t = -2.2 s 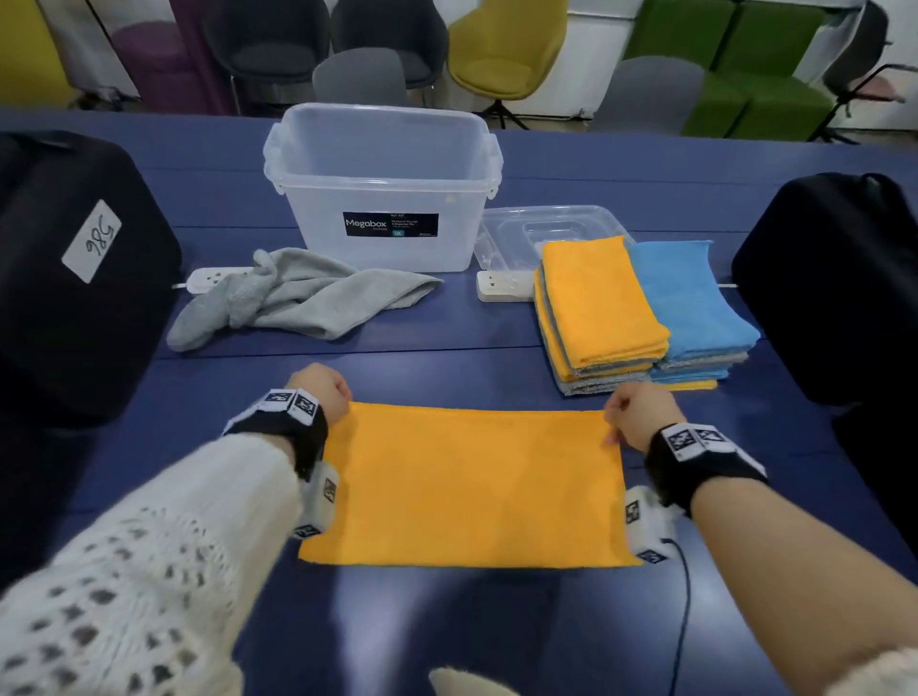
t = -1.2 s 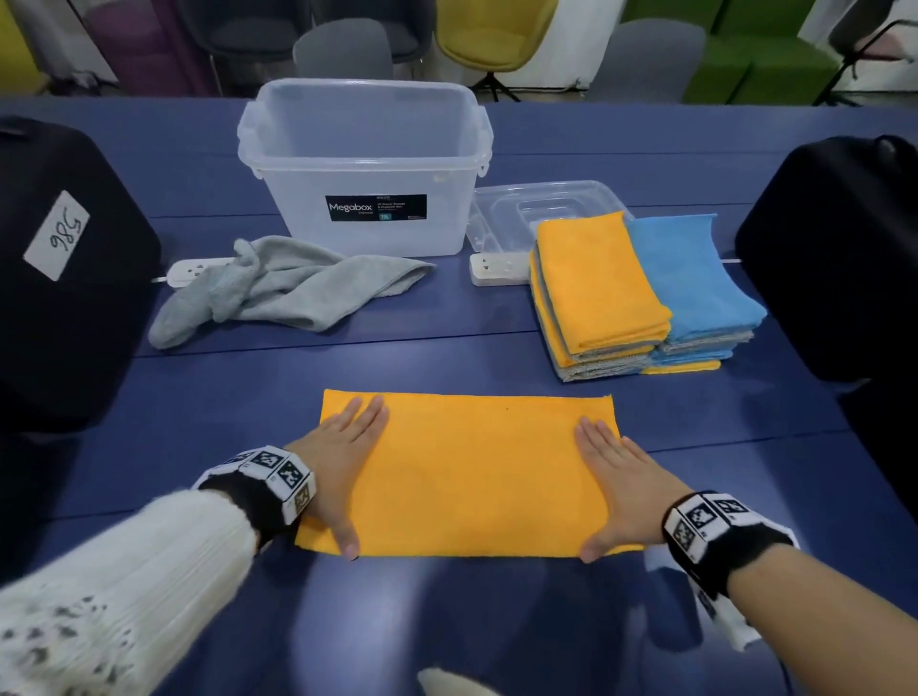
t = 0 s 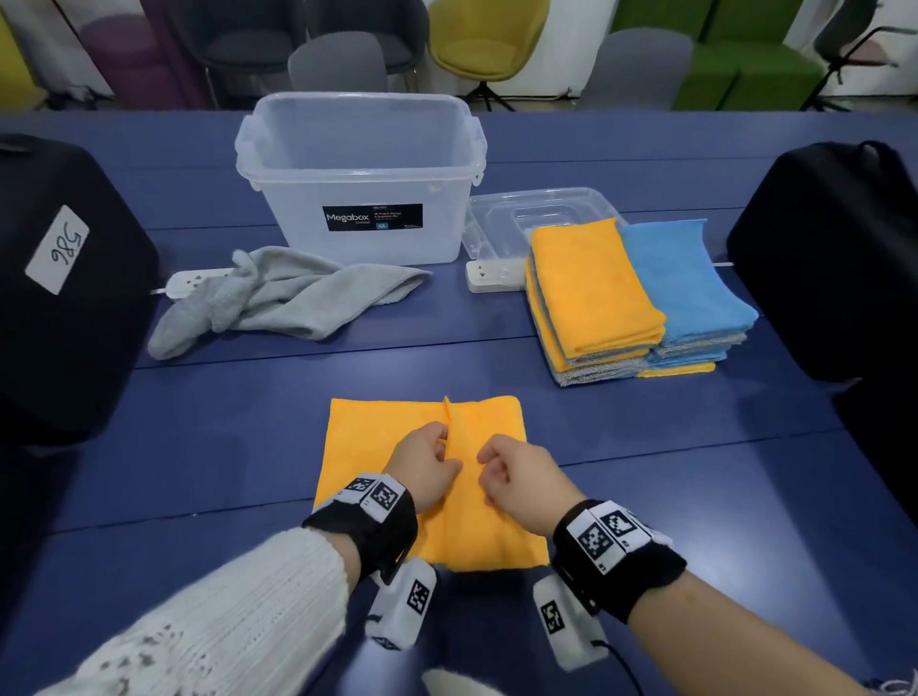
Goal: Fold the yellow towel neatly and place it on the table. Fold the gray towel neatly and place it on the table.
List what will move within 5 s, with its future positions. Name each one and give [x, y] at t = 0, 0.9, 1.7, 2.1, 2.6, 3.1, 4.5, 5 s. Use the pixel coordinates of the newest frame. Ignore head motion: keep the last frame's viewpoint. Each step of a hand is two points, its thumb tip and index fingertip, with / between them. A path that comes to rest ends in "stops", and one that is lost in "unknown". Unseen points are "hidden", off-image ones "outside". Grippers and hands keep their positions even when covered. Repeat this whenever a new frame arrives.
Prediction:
yellow towel: [445, 482] [438, 480] [470, 477] [483, 472] [503, 476] [525, 457] [716, 254] [685, 275]
gray towel: [283, 297] [283, 297] [283, 297] [283, 297] [283, 297] [283, 297] [283, 297] [330, 309]
left hand: [460, 458]/[456, 447] [460, 515]/[449, 426] [461, 434]/[448, 350] [519, 489]/[521, 415] [519, 442]/[497, 371] [513, 456]/[509, 429] [465, 292]/[459, 278] [400, 378]/[405, 380]
right hand: [490, 464]/[480, 462] [503, 539]/[509, 410] [505, 540]/[509, 412] [505, 540]/[507, 413] [560, 442]/[560, 449] [544, 460]/[537, 441] [639, 242]/[634, 230] [448, 364]/[423, 339]

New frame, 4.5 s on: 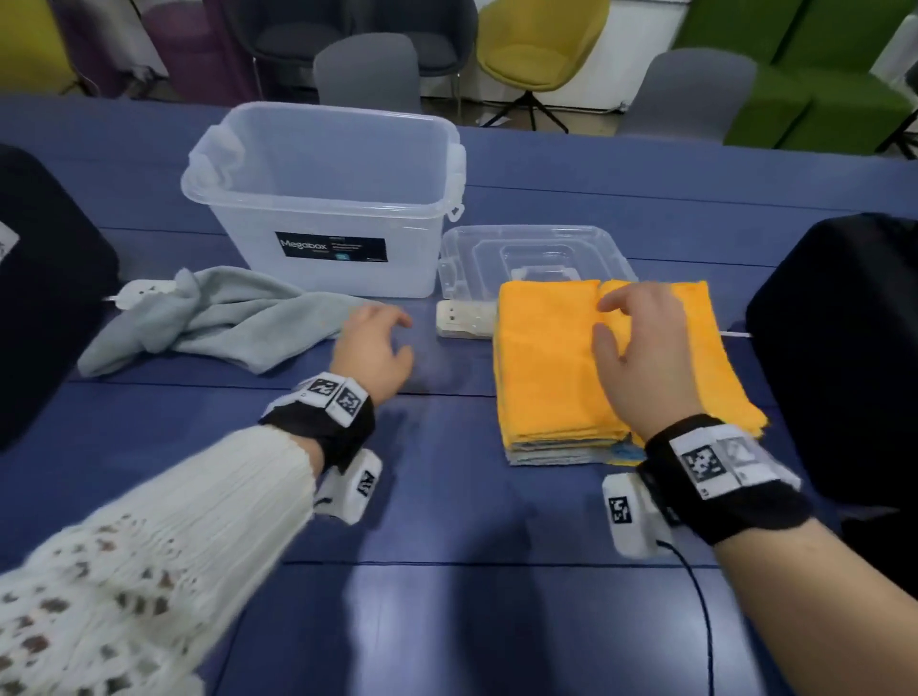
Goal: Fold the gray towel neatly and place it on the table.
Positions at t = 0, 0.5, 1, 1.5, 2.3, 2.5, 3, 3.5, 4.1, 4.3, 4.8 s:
yellow towel: [688, 359] [652, 377] stops
gray towel: [227, 321] [261, 345] [255, 366] [290, 392] [223, 455] [257, 605] [312, 607] [339, 600] [320, 512] [328, 490] [320, 463]
left hand: [407, 348]/[409, 328] [327, 432]/[335, 433] [288, 402]/[289, 393] [65, 277]/[69, 258] outside outside/[49, 620] [181, 510]/[159, 509] [243, 469]/[221, 480] [173, 417]/[130, 427] [150, 395]/[124, 402] [105, 372]/[133, 359]
right hand: [602, 325]/[600, 309] [378, 426]/[359, 392] [364, 388]/[368, 400] [374, 409]/[418, 393] [423, 492]/[458, 466] [443, 672]/[471, 660] [500, 559]/[502, 552] [467, 553]/[466, 544] [539, 481]/[553, 479] [552, 461]/[547, 468] [561, 448]/[573, 463]

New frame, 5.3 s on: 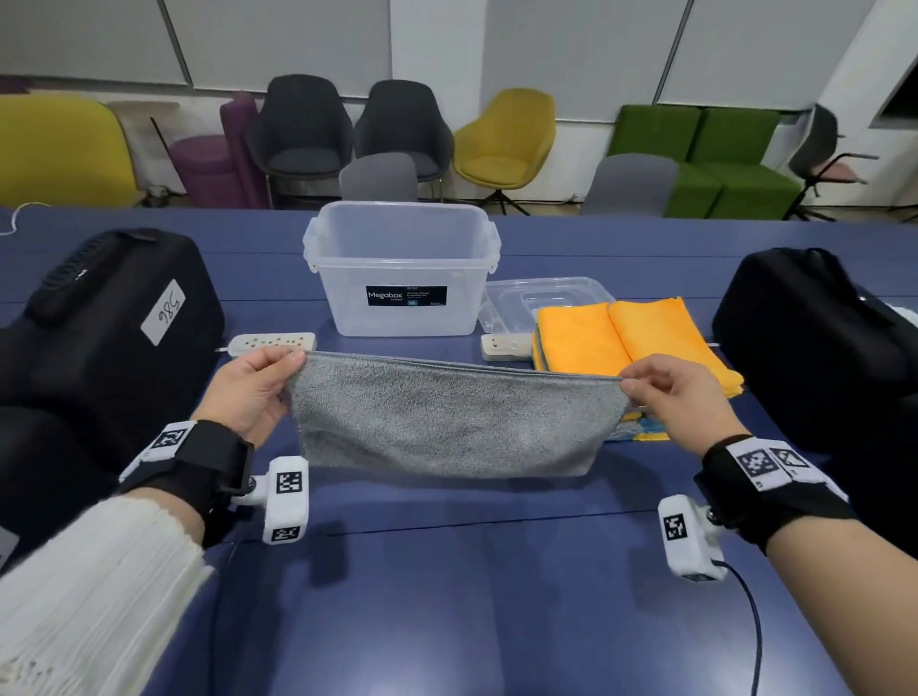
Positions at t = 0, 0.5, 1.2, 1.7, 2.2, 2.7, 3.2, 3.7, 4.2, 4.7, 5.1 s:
gray towel: [453, 416] [468, 522] [473, 531] [468, 532] [474, 533] [467, 532] [440, 527] [438, 530] [435, 531] [427, 533] [440, 528]
left hand: [302, 356]/[303, 358] [322, 415]/[326, 415] [368, 458]/[352, 423] [410, 606]/[407, 464] [386, 607]/[383, 463] [473, 526]/[476, 510] [456, 513]/[458, 500] [446, 532]/[443, 464] [451, 536]/[427, 459] [370, 523]/[324, 494] [408, 512]/[389, 476]
right hand: [622, 383]/[619, 384] [641, 442]/[642, 441] [574, 462]/[587, 433] [523, 595]/[529, 473] [573, 508]/[595, 468] [547, 517]/[558, 499] [476, 508]/[469, 493] [502, 585]/[493, 475] stops

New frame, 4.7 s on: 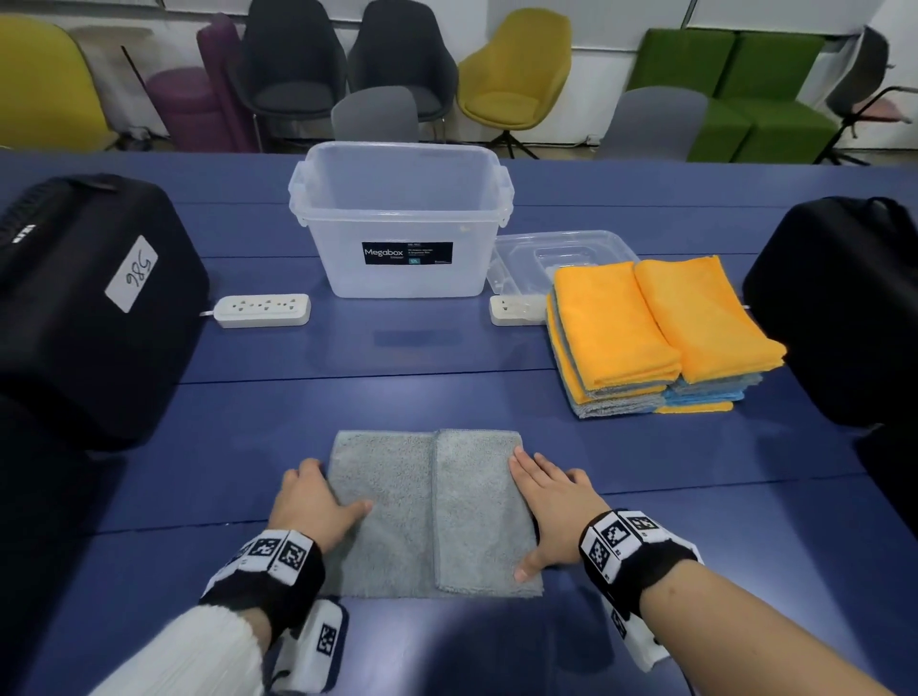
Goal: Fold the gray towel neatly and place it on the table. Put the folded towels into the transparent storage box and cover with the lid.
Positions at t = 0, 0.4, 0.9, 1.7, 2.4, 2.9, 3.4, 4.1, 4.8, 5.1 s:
gray towel: [433, 512] [447, 509] [479, 497] [486, 517] [629, 287] [610, 320] [611, 317] [614, 307] stops
transparent storage box: [402, 220] [402, 220] [402, 220] [402, 220] [402, 220] [402, 220] [402, 220] [401, 213] [401, 310] [408, 337]
left hand: [372, 503]/[323, 472] [412, 498]/[391, 455] [531, 510]/[509, 448] [471, 517]/[462, 497] [616, 292]/[582, 251] [590, 315]/[574, 268] [482, 280]/[469, 256] [351, 244]/[359, 239] [339, 355]/[347, 346] [346, 394]/[353, 384]
right hand: [516, 575]/[510, 452] [515, 574]/[511, 451] [517, 567]/[520, 450] [503, 521]/[533, 513] [681, 272]/[708, 266] [652, 320]/[662, 315] [651, 266]/[648, 274] [479, 228]/[489, 240] [508, 324]/[519, 338] [522, 362]/[533, 377]

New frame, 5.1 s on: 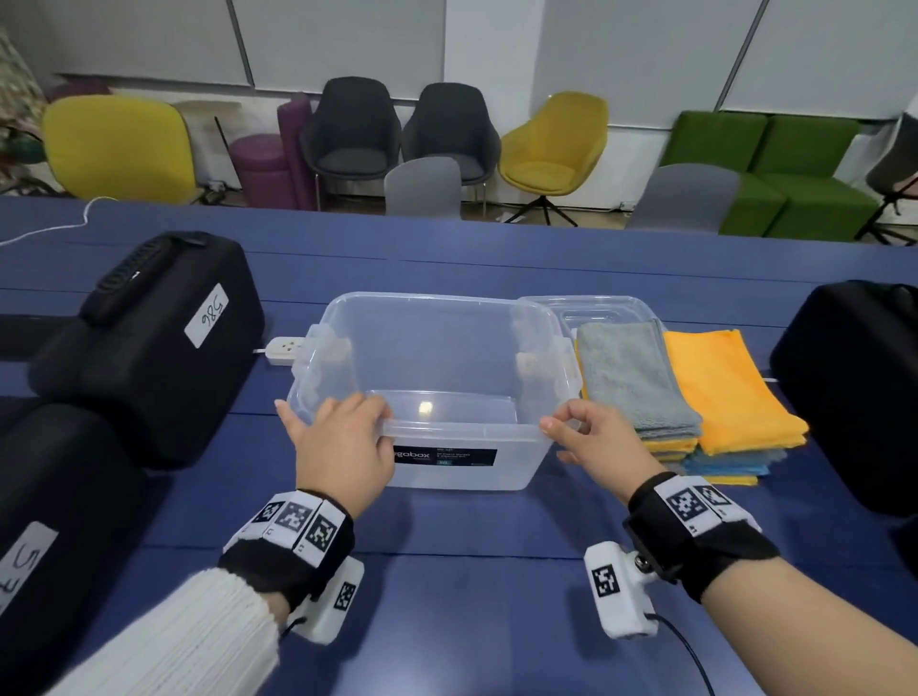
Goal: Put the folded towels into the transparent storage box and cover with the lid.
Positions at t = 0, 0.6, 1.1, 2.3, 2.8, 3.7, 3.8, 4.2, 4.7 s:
gray towel: [634, 376] [634, 376] [634, 376] [701, 321] [717, 283] [485, 266] [447, 258] [404, 317] [390, 376]
transparent storage box: [436, 389] [461, 383] [461, 383] [461, 383] [461, 383] [461, 383] [461, 383] [461, 383] [425, 359]
stack of gray and yellow folded towels: [634, 397] [634, 397] [636, 396] [674, 330] [693, 292] [483, 281] [446, 281] [408, 345] [389, 387]
left hand: [376, 436]/[383, 427] [580, 418]/[581, 381] [628, 382]/[590, 399] [697, 340]/[641, 322] [692, 318]/[635, 292] [454, 264]/[403, 219] [422, 249]/[371, 220] [390, 310]/[386, 305] [340, 345]/[343, 314]
right hand: [540, 419]/[550, 434] [607, 410]/[604, 378] [689, 386]/[708, 374] [734, 334]/[724, 330] [769, 282]/[676, 291] [512, 239]/[472, 266] [469, 244]/[439, 269] [409, 316]/[403, 339] [400, 377]/[396, 391]

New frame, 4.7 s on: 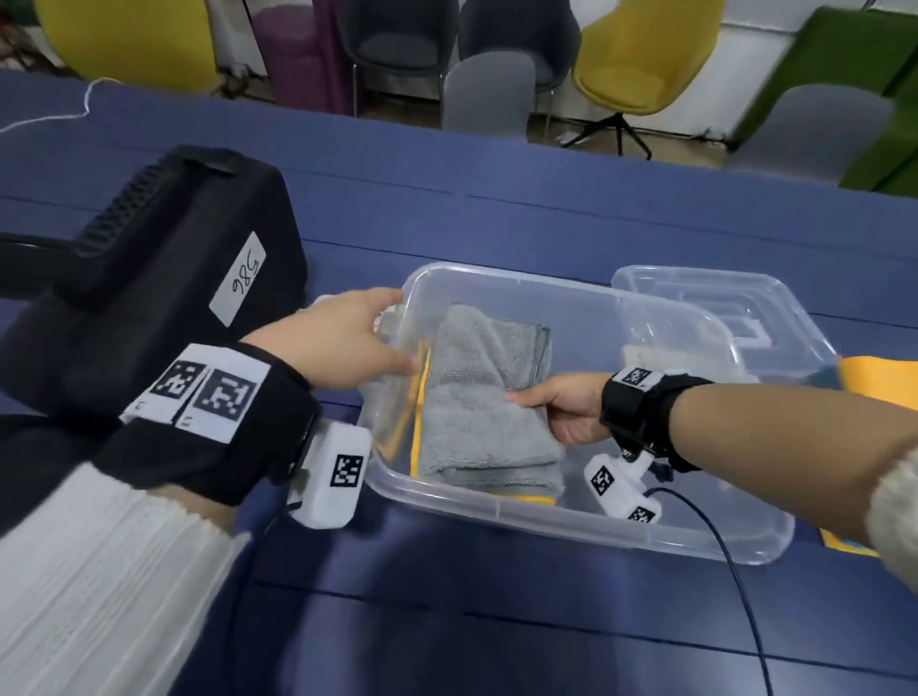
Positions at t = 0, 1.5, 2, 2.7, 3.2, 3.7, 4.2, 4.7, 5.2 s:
yellow towel: [882, 387] [882, 387] [882, 387] [882, 387] [882, 387] [867, 447] outside [892, 285] [698, 386]
gray towel: [488, 399] [530, 421] [527, 424] [575, 433] stops
transparent storage box: [567, 409] [632, 434] [629, 435] [630, 441] [611, 446] stops
stack of gray and yellow folded towels: [482, 409] [527, 429] [525, 431] [564, 439] stops
stack of blue and yellow folded towels: [878, 416] [878, 416] [878, 416] [878, 416] [878, 416] [891, 466] outside outside [723, 414]
left hand: [435, 369]/[430, 307] [480, 418]/[467, 319] [490, 425]/[466, 323] [472, 423]/[480, 363] outside outside/[774, 444] outside outside/[904, 333] [732, 427]/[674, 402]
right hand: [508, 409]/[486, 409] [544, 356]/[546, 410] [544, 472]/[536, 478] [599, 473]/[604, 473] outside outside/[905, 475] outside outside [764, 397]/[729, 428]

